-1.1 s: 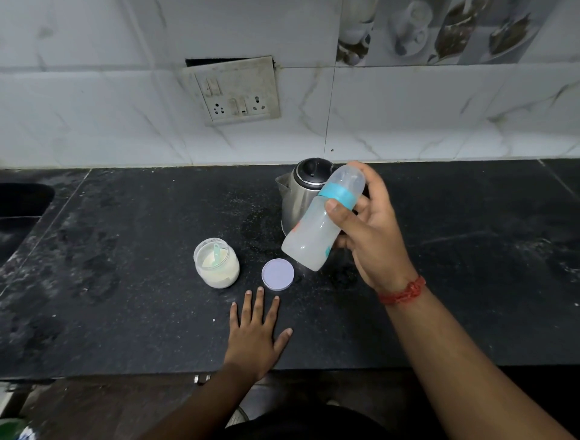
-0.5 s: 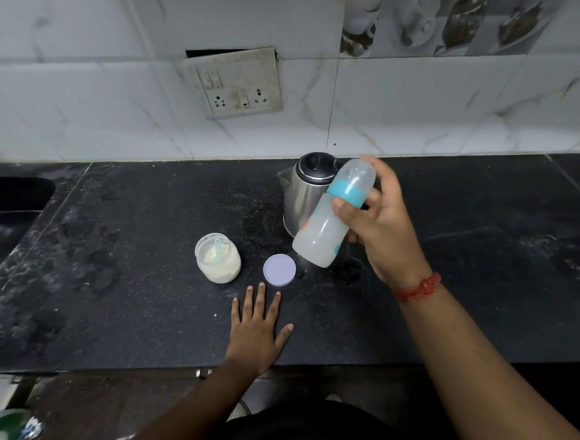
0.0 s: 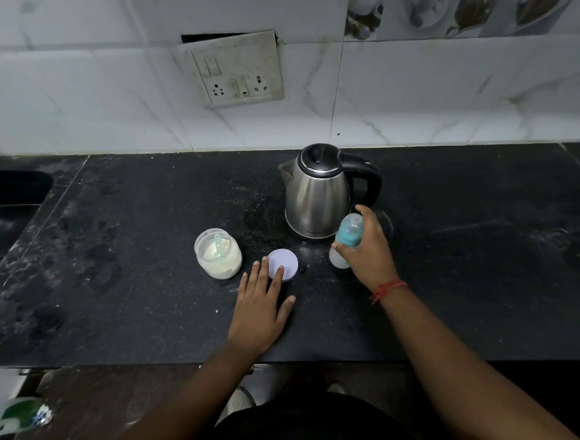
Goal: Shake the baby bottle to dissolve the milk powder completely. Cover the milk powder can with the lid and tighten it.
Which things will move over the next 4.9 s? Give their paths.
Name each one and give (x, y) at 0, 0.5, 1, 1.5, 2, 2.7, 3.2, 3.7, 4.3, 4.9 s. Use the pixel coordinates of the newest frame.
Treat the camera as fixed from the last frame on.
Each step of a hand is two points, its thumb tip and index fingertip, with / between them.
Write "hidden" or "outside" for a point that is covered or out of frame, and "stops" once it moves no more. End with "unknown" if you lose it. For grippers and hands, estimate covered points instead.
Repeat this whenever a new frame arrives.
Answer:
clear milk powder jar: (218, 254) (218, 254) (218, 254) (219, 253) (225, 254) (238, 241) (258, 233) (262, 232) (273, 237) (273, 222)
round lavender lid: (282, 264) (282, 264) (282, 264) (276, 264) (245, 223) (238, 222) (262, 220) (266, 218) (275, 208) (267, 183)
left hand: (291, 296)/(280, 268) (296, 285)/(286, 256) (274, 242)/(262, 212) (224, 247)/(183, 211) (229, 272)/(206, 235) (252, 253)/(225, 210) (271, 251)/(253, 204) (276, 249)/(255, 199) (276, 247)/(270, 201) (286, 223)/(266, 189)
right hand: (333, 246)/(354, 208) (337, 256)/(356, 218) (297, 238)/(300, 214) (271, 285)/(270, 247) (232, 235)/(244, 208) (233, 245)/(233, 212) (256, 242)/(246, 196) (263, 240)/(243, 191) (262, 224)/(252, 187) (245, 176)/(266, 181)

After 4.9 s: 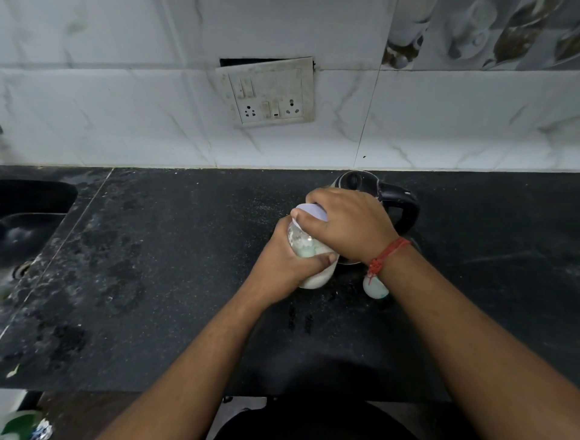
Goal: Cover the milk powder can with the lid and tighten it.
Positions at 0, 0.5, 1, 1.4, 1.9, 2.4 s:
clear milk powder jar: (313, 251) (280, 267) (278, 276) stops
round lavender lid: (313, 214) (282, 254) (278, 264) stops
steel electric kettle: (362, 189) (362, 189) (362, 189) (362, 189) (355, 217) (338, 210)
left hand: (331, 257)/(308, 218) (298, 284)/(274, 242) (292, 295)/(270, 254) (271, 252)/(249, 226) (341, 228)/(321, 180) (330, 221)/(313, 182)
right hand: (296, 209)/(310, 211) (285, 267)/(293, 232) (290, 280)/(294, 241) (333, 237)/(331, 213) (407, 213)/(409, 191) (387, 200)/(385, 182)

